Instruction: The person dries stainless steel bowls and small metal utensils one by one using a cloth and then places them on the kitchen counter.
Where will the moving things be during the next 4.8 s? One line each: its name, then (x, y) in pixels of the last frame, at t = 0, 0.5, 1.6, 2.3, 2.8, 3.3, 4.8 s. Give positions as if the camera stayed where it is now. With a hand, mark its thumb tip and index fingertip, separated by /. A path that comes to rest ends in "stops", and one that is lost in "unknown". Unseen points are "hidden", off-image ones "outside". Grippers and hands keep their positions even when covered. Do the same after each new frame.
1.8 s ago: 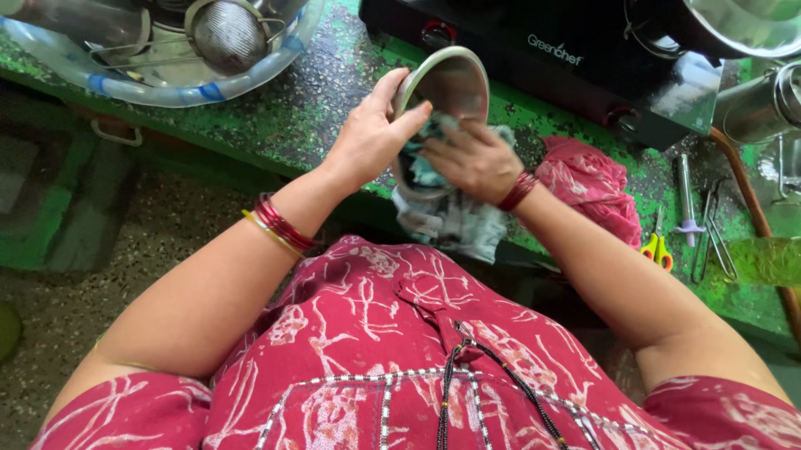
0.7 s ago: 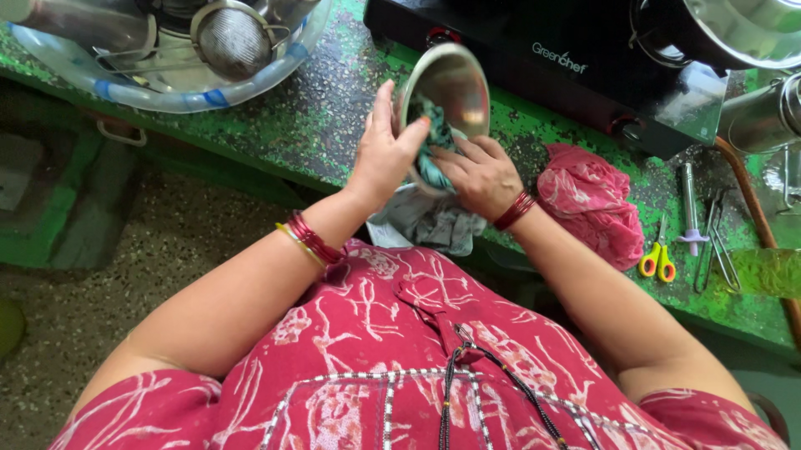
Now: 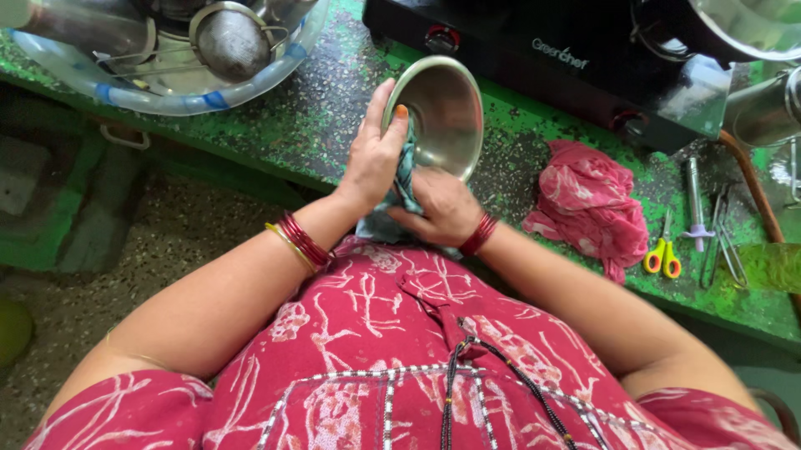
deep steel bowl: (434, 120) (450, 139) (431, 122) (476, 138) (418, 147) (428, 135) (422, 95)
teal and grey cloth: (400, 194) (428, 225) (419, 209) (501, 199) (422, 167) (445, 157) (461, 161)
left hand: (403, 111)/(388, 78) (413, 128)/(412, 103) (405, 101)/(398, 84) (421, 132)/(440, 130) (387, 91)/(423, 129) (410, 84)/(437, 113) (369, 78)/(401, 78)
right hand: (394, 214)/(391, 179) (405, 160)/(395, 137) (425, 186)/(413, 168) (565, 92)/(544, 97) (416, 155)/(423, 120) (455, 138)/(457, 107) (481, 65)/(461, 60)

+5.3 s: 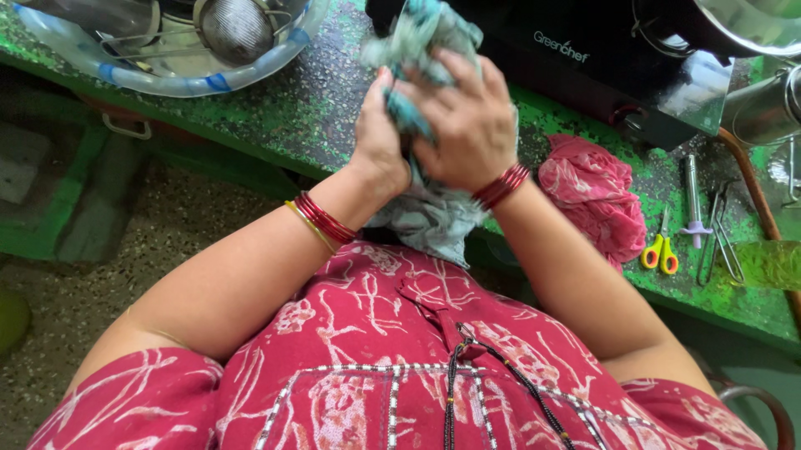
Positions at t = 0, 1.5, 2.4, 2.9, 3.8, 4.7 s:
deep steel bowl: (432, 112) (454, 94) (437, 111) (429, 127) (442, 131) (435, 128)
teal and grey cloth: (425, 144) (432, 204) (424, 191) (416, 194) (408, 214) (419, 212)
left hand: (379, 73)/(412, 73) (391, 88)/(403, 86) (414, 112)/(401, 66) (390, 107)/(393, 84) (414, 127)/(408, 88) (404, 118)/(398, 93)
right hand: (423, 130)/(406, 86) (439, 173)/(430, 145) (442, 165)/(412, 150) (446, 199)/(407, 177) (400, 190)/(390, 160) (410, 162)/(399, 123)

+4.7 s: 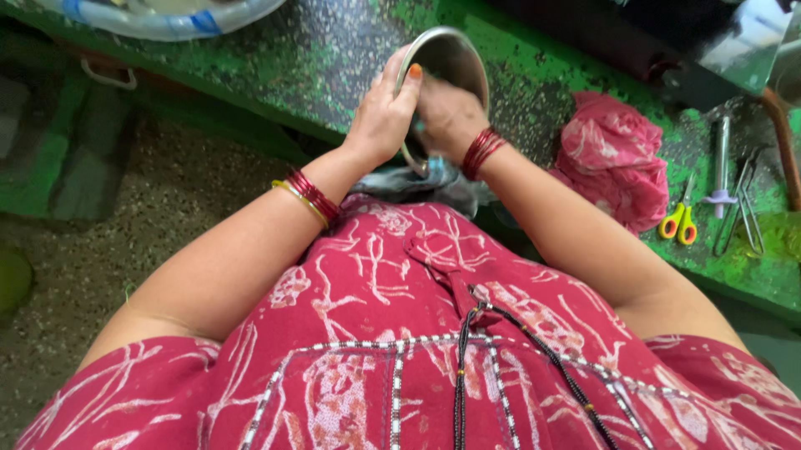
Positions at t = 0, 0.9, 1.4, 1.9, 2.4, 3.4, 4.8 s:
deep steel bowl: (446, 87) (447, 76) (451, 86) (451, 87) (442, 83) (428, 66) (442, 60)
teal and grey cloth: (425, 181) (402, 163) (403, 173) (410, 163) (412, 164) (417, 160) (433, 152)
left hand: (412, 76)/(406, 48) (427, 54)/(425, 19) (434, 55)/(430, 32) (421, 65)/(415, 29) (412, 69)/(408, 29) (398, 46)/(392, 29) (405, 53)/(396, 1)
right hand: (417, 126)/(406, 82) (413, 156)/(402, 135) (416, 171)/(409, 142) (437, 171)/(416, 137) (419, 172)/(411, 134) (444, 138)/(427, 120) (454, 133)/(436, 117)

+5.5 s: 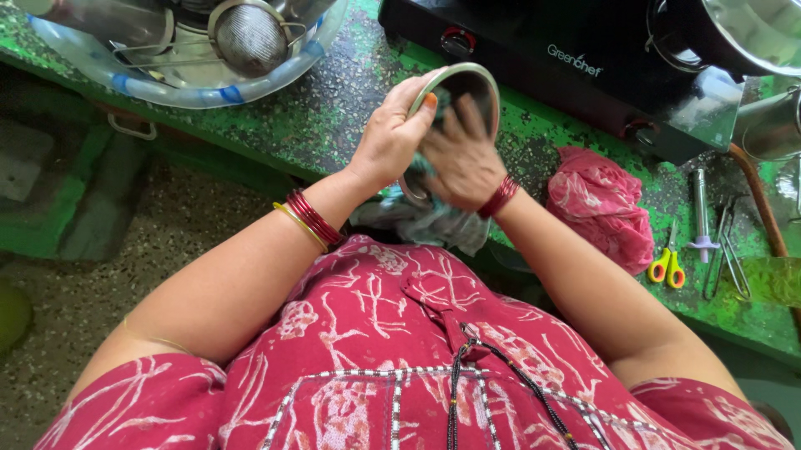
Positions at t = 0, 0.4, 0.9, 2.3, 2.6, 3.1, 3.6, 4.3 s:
deep steel bowl: (453, 119) (432, 108) (480, 130) (523, 100) (551, 110) (567, 136) (620, 194) (612, 72)
teal and grey cloth: (425, 210) (396, 191) (519, 190) (471, 206) (479, 233) (533, 237) (590, 254) (516, 199)
left hand: (434, 98)/(443, 67) (405, 71)/(406, 39) (440, 93)/(423, 124) (503, 131)/(459, 142) (519, 171)/(519, 165) (501, 172)/(500, 177) (541, 206)/(542, 209) outside
right hand: (424, 172)/(413, 125) (402, 202)/(404, 176) (590, 87)/(580, 92) (476, 135)/(464, 127) (475, 188)/(460, 180) (548, 193)/(531, 180) (532, 163)/(513, 149) (565, 140)/(547, 108)

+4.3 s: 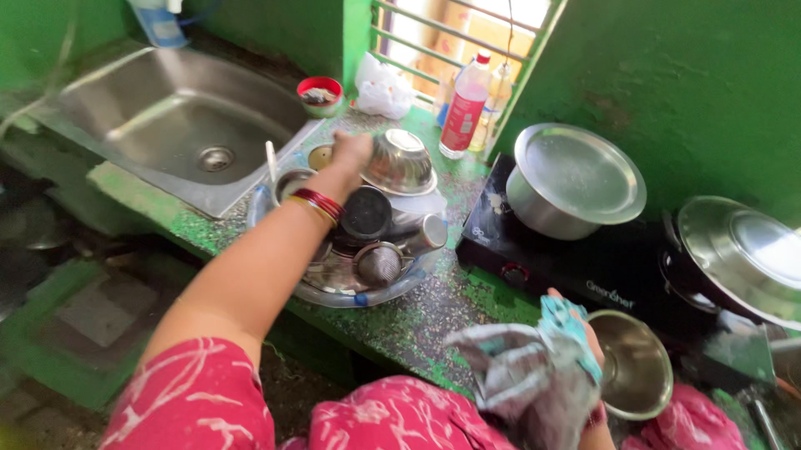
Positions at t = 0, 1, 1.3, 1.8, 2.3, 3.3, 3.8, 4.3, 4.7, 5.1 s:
teal and grey cloth: (536, 369) (546, 382) (561, 348) (481, 313) (473, 324) (463, 325) (450, 316) (444, 317) (451, 316) (490, 322)
wide-rimmed steel bowl: (399, 161) (446, 160) (507, 214) (481, 252) (477, 264) (468, 264) (463, 258) (457, 270) (467, 270) (476, 269)
left hand: (372, 133)/(362, 128) (431, 128)/(441, 136) (490, 208)/(490, 211) (468, 261)/(471, 268) (457, 264)/(456, 287) (453, 271)/(454, 285) (446, 259)/(451, 272) (447, 257)/(454, 272) (449, 262)/(449, 283) (471, 294)/(463, 299)
right hand: (569, 322)/(553, 298) (607, 340)/(580, 321) (636, 315)/(625, 287) (496, 255)/(497, 247) (499, 259)/(493, 254) (488, 266)/(487, 261) (477, 275)/(478, 262) (476, 274)/(479, 258) (468, 278)/(468, 255) (496, 253)/(494, 248)

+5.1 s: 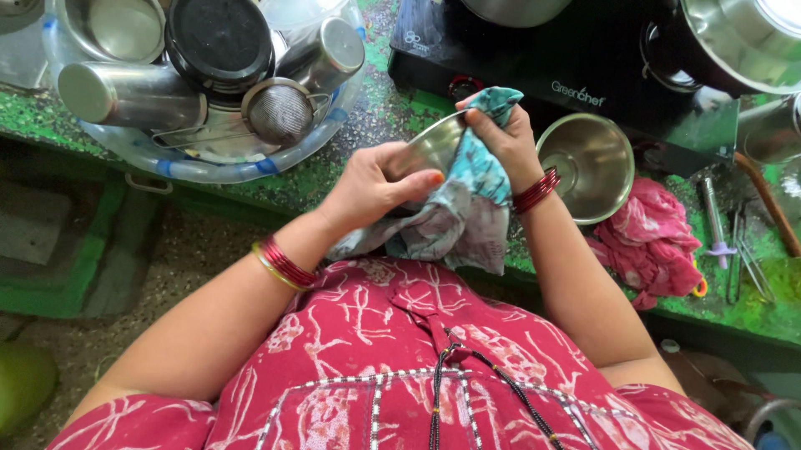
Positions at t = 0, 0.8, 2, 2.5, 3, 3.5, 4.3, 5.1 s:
teal and grey cloth: (463, 200) (455, 205) (429, 207) (430, 169) (400, 212) (444, 218) (450, 202) (448, 206)
wide-rimmed steel bowl: (432, 153) (428, 162) (397, 130) (411, 105) (416, 112) (411, 133) (412, 130) (428, 139)
left hand: (434, 175)/(426, 180) (441, 191)/(428, 185) (327, 103)/(376, 102) (374, 97)/(399, 134) (352, 91)/(394, 90) (339, 98)/(387, 102) (353, 105)/(400, 103) (390, 119)/(427, 131)
right hand: (464, 106)/(461, 97) (435, 139)/(447, 117) (452, 150)/(458, 116) (462, 112)/(440, 79) (414, 193)/(406, 155) (471, 127)/(461, 97) (473, 134)/(458, 107) (478, 107)/(453, 89)

